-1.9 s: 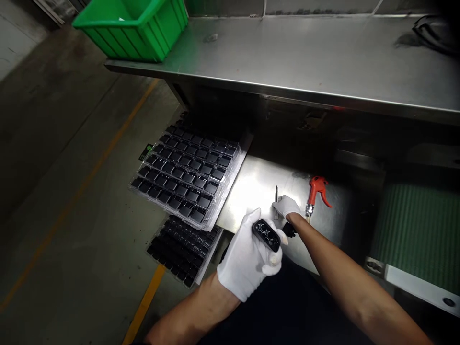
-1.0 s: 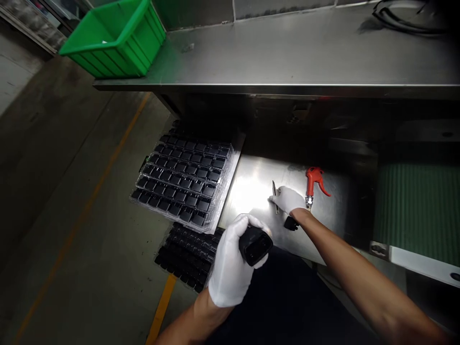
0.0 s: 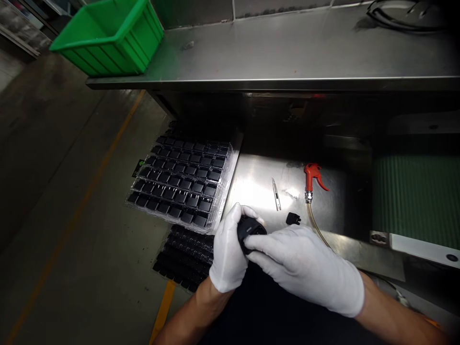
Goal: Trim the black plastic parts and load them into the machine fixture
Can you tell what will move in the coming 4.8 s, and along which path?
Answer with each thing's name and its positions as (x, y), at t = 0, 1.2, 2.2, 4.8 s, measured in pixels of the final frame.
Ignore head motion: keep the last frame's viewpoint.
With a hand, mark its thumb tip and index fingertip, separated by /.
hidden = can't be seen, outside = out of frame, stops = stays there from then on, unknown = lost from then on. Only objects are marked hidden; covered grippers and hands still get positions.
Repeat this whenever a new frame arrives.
black oval plastic housing: (250, 233) (254, 228) (277, 220) (289, 232)
left hand: (240, 205)/(257, 221) (246, 204)/(260, 217) (274, 209)/(285, 209) (285, 210)/(309, 222)
right hand: (257, 248)/(258, 259) (283, 224)/(280, 227) (307, 224)/(306, 218) unknown

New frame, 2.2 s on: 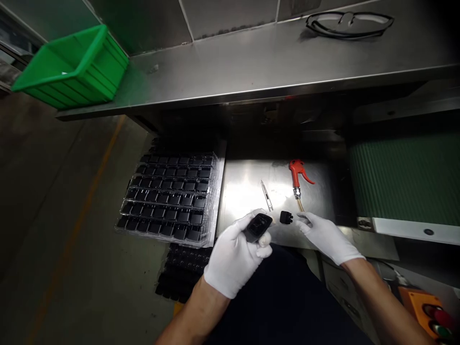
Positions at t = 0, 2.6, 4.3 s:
black oval plastic housing: (257, 227) (271, 237) (260, 236)
left hand: (255, 216)/(263, 216) (265, 215)/(287, 224) (245, 222)/(261, 218)

